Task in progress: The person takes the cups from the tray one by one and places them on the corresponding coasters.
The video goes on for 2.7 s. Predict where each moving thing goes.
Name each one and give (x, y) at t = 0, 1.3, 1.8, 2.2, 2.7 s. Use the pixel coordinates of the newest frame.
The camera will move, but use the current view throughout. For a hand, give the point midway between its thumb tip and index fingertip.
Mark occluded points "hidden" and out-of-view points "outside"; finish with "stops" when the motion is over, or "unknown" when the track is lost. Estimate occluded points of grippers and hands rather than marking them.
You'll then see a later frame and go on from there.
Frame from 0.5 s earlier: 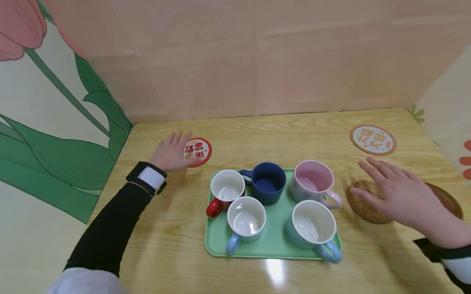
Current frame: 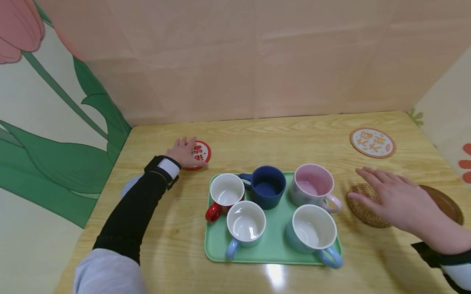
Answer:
red-rimmed printed coaster: (194, 155) (189, 154) (177, 155) (170, 155) hidden
left hand: (213, 151) (206, 152) (193, 151) (186, 152) unknown

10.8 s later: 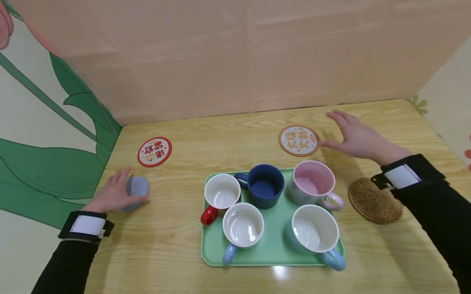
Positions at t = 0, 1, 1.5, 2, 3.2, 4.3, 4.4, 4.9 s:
light blue woven coaster: hidden (133, 193) (139, 193) (157, 189) (200, 159) (205, 149) stops

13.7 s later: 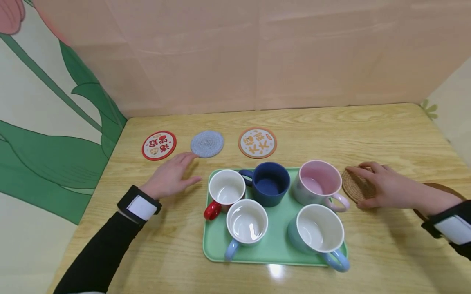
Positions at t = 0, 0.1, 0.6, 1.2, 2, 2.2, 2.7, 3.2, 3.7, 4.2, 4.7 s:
woven rattan coaster: (364, 185) (361, 182) (340, 162) (324, 148) (312, 143) stops
right hand: (363, 187) (361, 183) (345, 164) (330, 149) (316, 143) (315, 143) (316, 142) (317, 142) (364, 150) (437, 186) (446, 200)

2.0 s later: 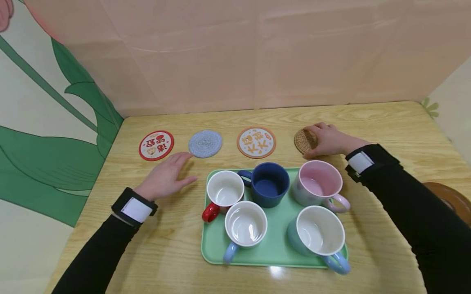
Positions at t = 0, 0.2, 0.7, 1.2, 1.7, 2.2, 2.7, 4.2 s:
dark wooden coaster: (446, 205) (446, 205) (446, 205) (446, 205) (446, 205) (442, 208) (439, 207) (381, 161)
right hand: (316, 142) (315, 142) (315, 142) (316, 141) (364, 149) (438, 186) (446, 199) (386, 157)

